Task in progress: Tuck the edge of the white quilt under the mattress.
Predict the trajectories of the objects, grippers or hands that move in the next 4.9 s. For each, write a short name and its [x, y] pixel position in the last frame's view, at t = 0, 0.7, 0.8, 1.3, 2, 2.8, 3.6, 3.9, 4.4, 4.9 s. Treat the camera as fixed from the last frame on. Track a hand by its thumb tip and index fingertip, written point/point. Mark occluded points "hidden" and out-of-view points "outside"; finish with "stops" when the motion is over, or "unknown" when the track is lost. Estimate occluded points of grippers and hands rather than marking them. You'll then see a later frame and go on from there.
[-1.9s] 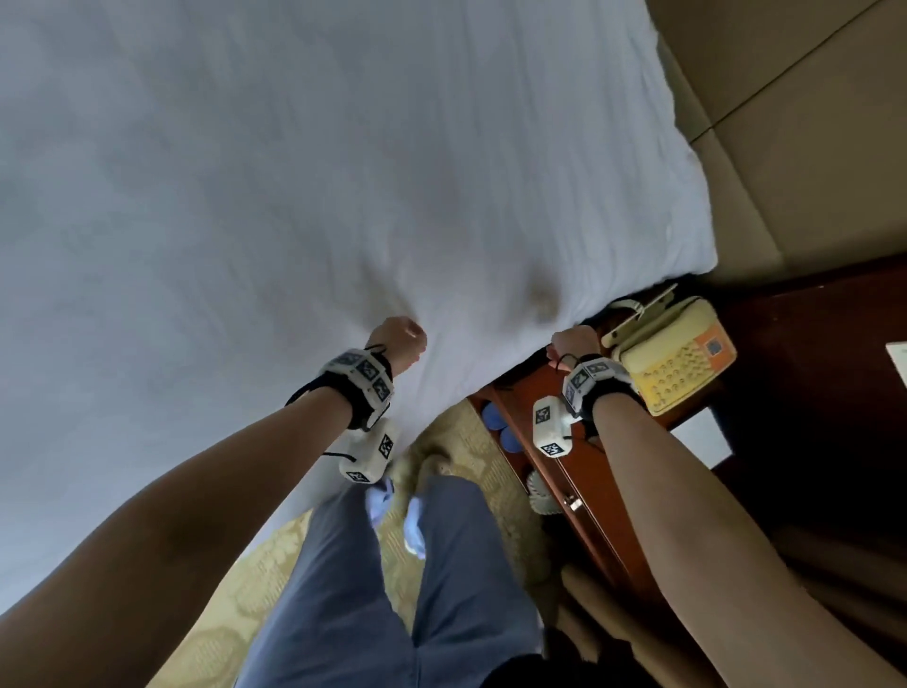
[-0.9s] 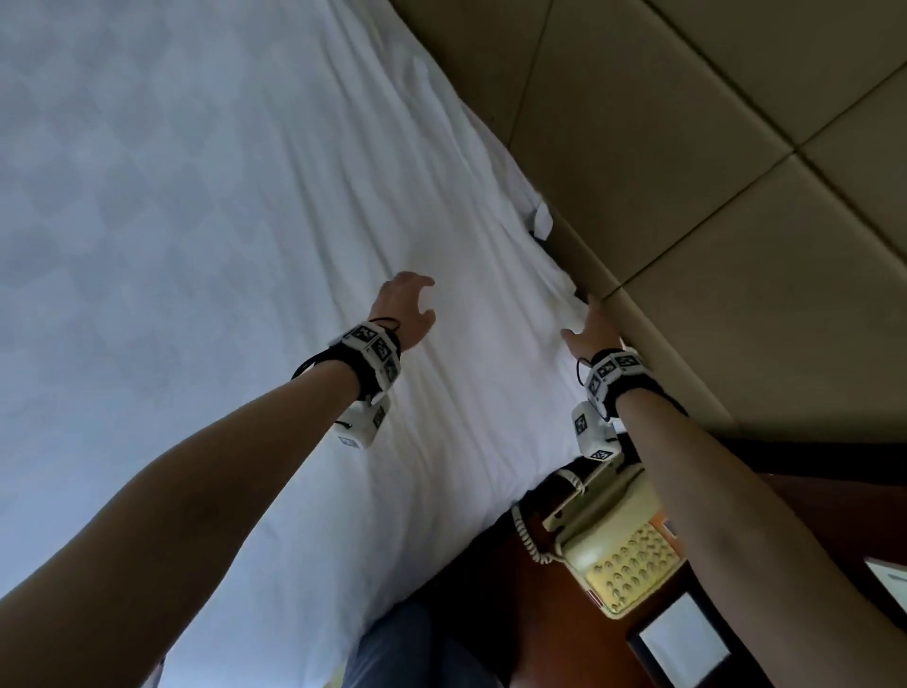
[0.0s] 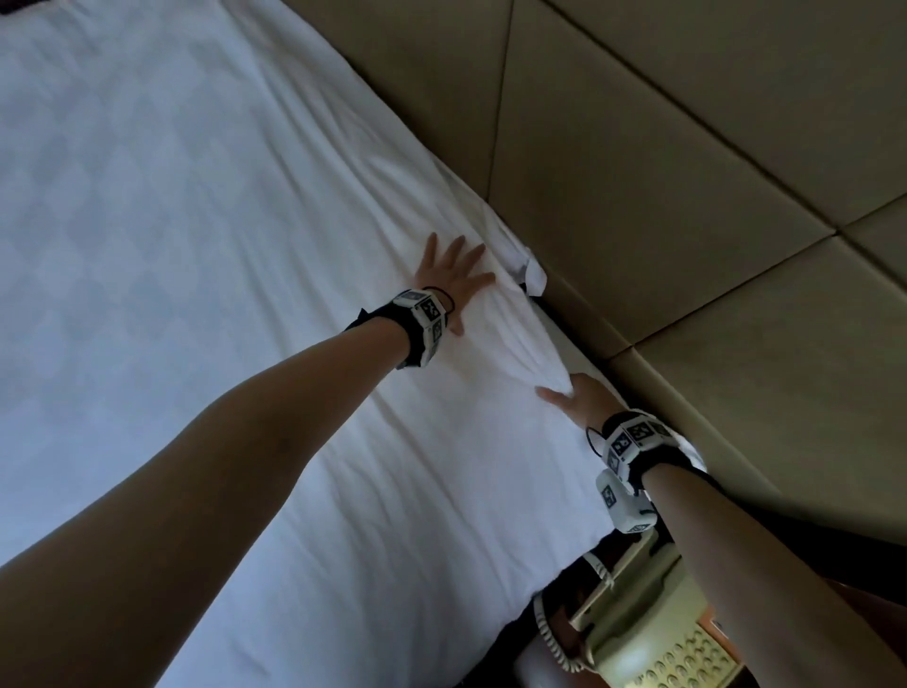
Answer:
white quilt: [241, 312] [301, 320] [312, 322] [357, 342] [383, 409] [289, 484] [8, 530] [8, 530] [117, 490] [225, 383]
left hand: [458, 331]/[491, 272] [530, 242]/[535, 242] [527, 253]/[533, 251] [543, 377]/[558, 336] [558, 476]/[574, 425] [442, 584]/[441, 525] [1, 670]/outside outside [90, 474]/[60, 454] [342, 333]/[330, 294]
right hand: [530, 388]/[548, 397] [644, 346]/[653, 356] [643, 351]/[651, 352] [609, 445]/[639, 427] [622, 441]/[633, 413] [575, 512]/[608, 489] [196, 582]/[198, 515] [105, 620]/[71, 581] [177, 425]/[159, 392] [411, 268]/[426, 226]

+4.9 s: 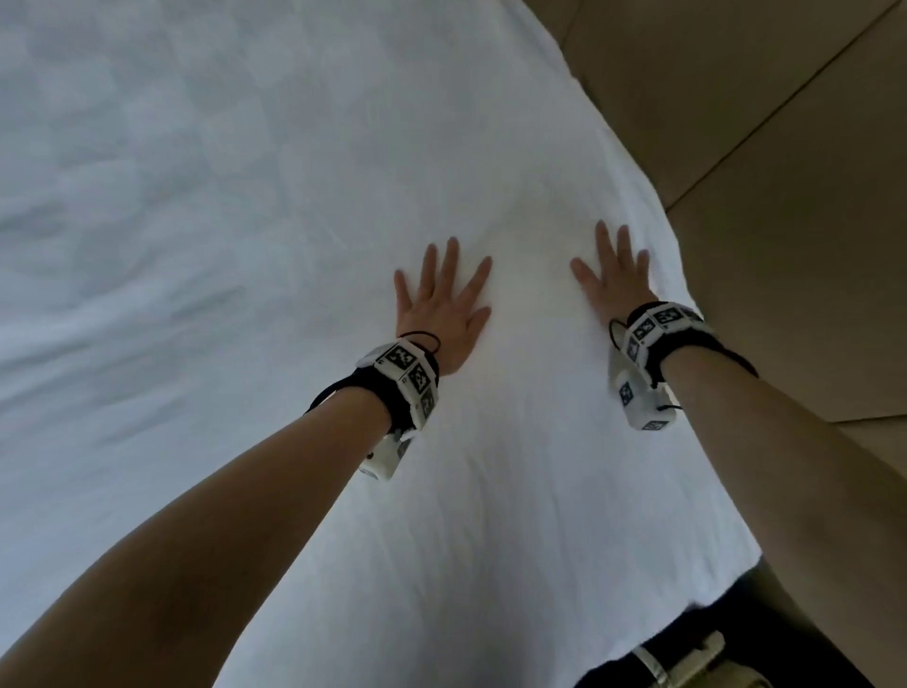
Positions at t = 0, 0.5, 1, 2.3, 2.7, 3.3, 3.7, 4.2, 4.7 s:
white quilt: [340, 312] [414, 361] [418, 367] [189, 654] outside outside outside outside outside
left hand: [485, 306]/[485, 258] [509, 426]/[486, 365] [575, 435]/[583, 381] outside outside/[114, 661] outside outside outside outside
right hand: [572, 264]/[597, 228] [555, 384]/[563, 334] [647, 366]/[680, 333] [466, 671]/[510, 632] [257, 659]/[285, 582] outside outside outside outside

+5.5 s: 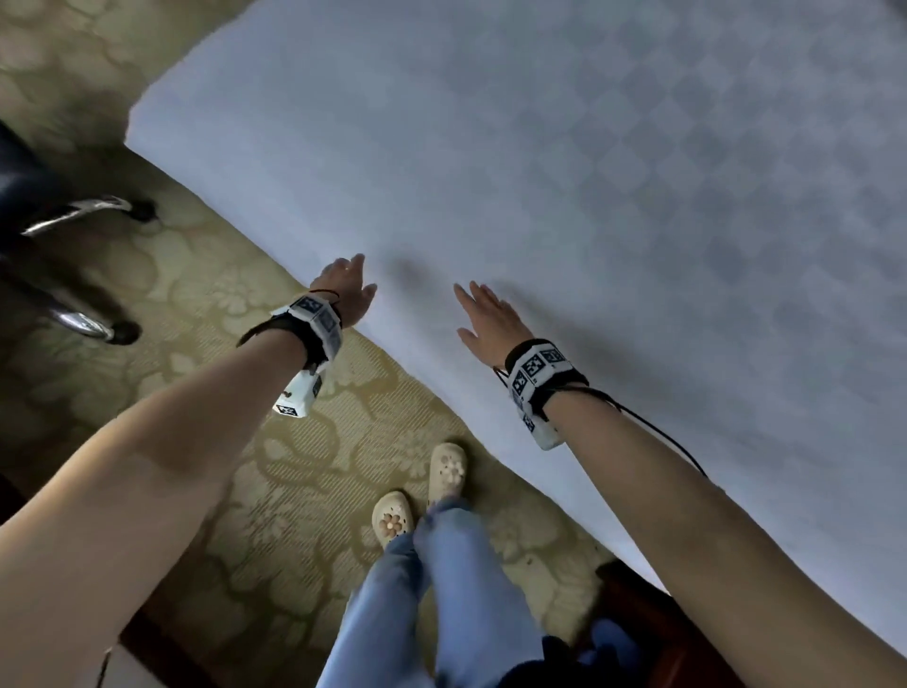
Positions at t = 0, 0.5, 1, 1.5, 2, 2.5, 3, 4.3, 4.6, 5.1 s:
white quilt: [595, 213] [595, 213] [595, 213] [595, 213] [595, 213] [476, 128] [431, 95] [490, 58] [505, 12] [692, 120]
left hand: [372, 286]/[357, 260] [411, 93]/[391, 43] outside outside outside [337, 11]/[367, 2] outside outside outside outside
right hand: [464, 328]/[460, 286] [576, 192]/[591, 168] outside outside outside [376, 46]/[409, 46] outside outside outside outside

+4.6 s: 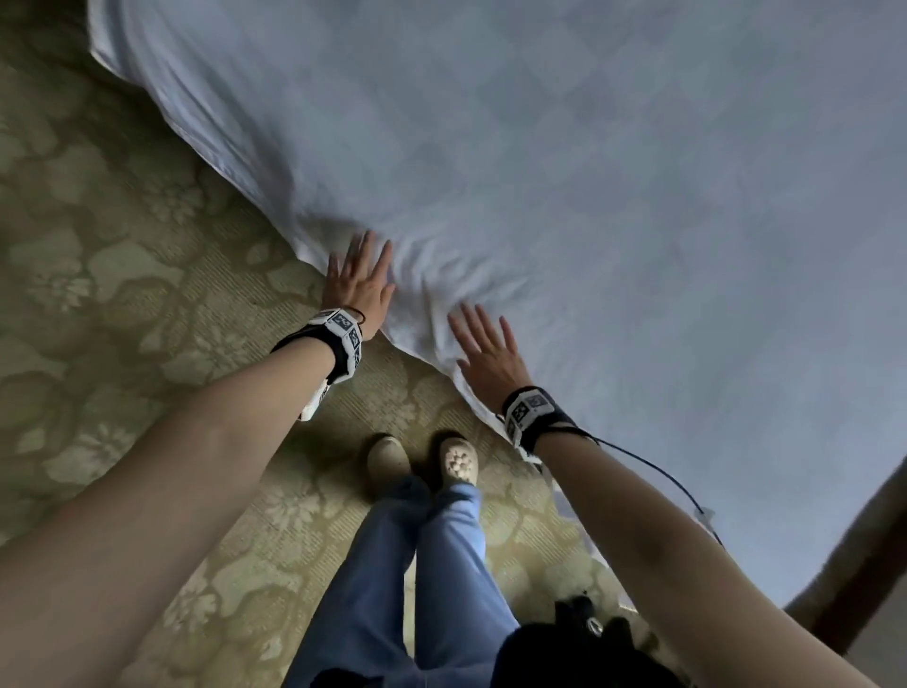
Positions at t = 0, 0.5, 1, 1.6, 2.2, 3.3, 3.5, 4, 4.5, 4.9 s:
white quilt: [595, 213] [779, 59] stops
left hand: [388, 285]/[387, 242] [223, 76]/[217, 30] outside outside outside outside outside outside outside outside
right hand: [461, 368]/[453, 322] [395, 112]/[424, 59] outside outside outside outside outside outside outside outside

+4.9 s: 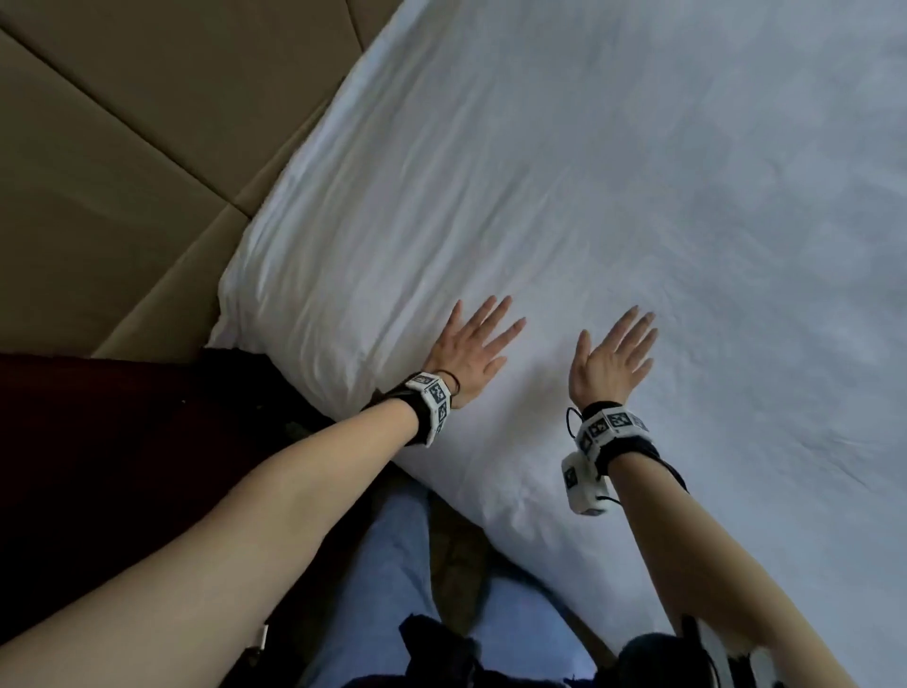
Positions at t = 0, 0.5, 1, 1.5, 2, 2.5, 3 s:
white quilt: [624, 270] [512, 205] [507, 178] [555, 171] [525, 178] [498, 180] [464, 213]
left hand: [504, 355]/[519, 313] [342, 249]/[336, 209] [291, 233]/[287, 217] [409, 163]/[412, 119] [328, 204]/[322, 183] [292, 251]/[280, 224] [254, 284]/[251, 253]
right hand: [586, 336]/[634, 315] [413, 212]/[445, 182] [339, 160]/[333, 129] [504, 81]/[543, 40] [372, 106]/[373, 92] [337, 172]/[333, 130] [284, 257]/[276, 226]

